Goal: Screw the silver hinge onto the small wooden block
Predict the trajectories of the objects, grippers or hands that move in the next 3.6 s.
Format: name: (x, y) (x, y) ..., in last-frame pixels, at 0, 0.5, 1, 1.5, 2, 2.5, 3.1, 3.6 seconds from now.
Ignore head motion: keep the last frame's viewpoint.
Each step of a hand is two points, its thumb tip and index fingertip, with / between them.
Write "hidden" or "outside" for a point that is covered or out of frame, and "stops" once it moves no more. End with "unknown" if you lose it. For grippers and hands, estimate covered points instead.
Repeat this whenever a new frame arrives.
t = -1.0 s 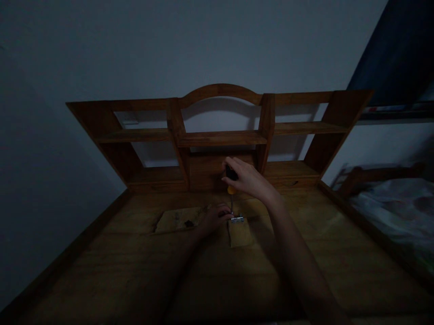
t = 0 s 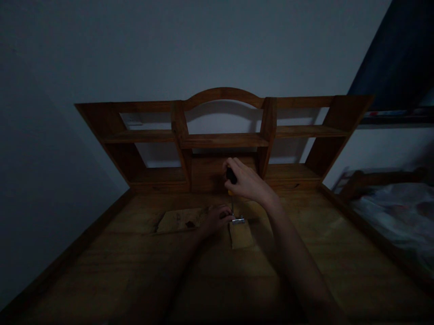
yellow and black screwdriver: (231, 187) (231, 187) (231, 188) (231, 187) (235, 184) (240, 178) (250, 152) (272, 200)
left hand: (235, 217)/(231, 218) (235, 217)/(231, 219) (234, 217)/(231, 220) (234, 216)/(231, 219) (234, 217)/(234, 219) (235, 217)/(233, 218) (233, 211)/(231, 214) (227, 205)/(228, 204)
right hand: (229, 180)/(224, 170) (228, 180)/(223, 170) (228, 180)/(224, 171) (229, 181)/(225, 171) (233, 175)/(230, 165) (240, 170)/(237, 159) (261, 148)/(269, 134) (282, 200)/(284, 201)

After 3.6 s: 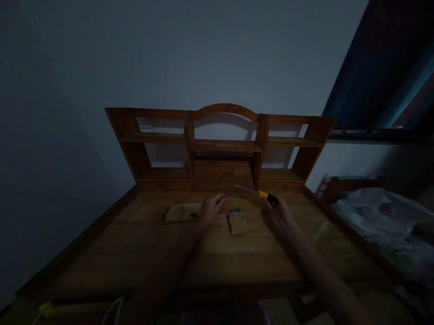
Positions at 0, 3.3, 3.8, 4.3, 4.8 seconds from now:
yellow and black screwdriver: (264, 195) (271, 207) stops
left hand: (226, 200)/(227, 200) (209, 223)/(212, 222) (210, 223)/(212, 221) (213, 223)/(214, 222) (217, 224)/(217, 224)
right hand: (272, 194)/(273, 195) (270, 207)/(269, 216) unknown

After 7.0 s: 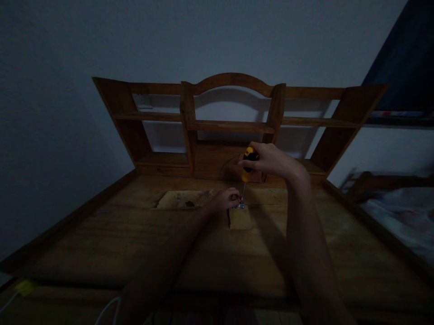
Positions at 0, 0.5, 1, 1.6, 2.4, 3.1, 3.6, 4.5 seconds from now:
right hand: (241, 163)/(249, 158) (241, 163)/(249, 159) (244, 165)/(248, 160) (247, 164)/(247, 159) (236, 159)/(241, 155) stops

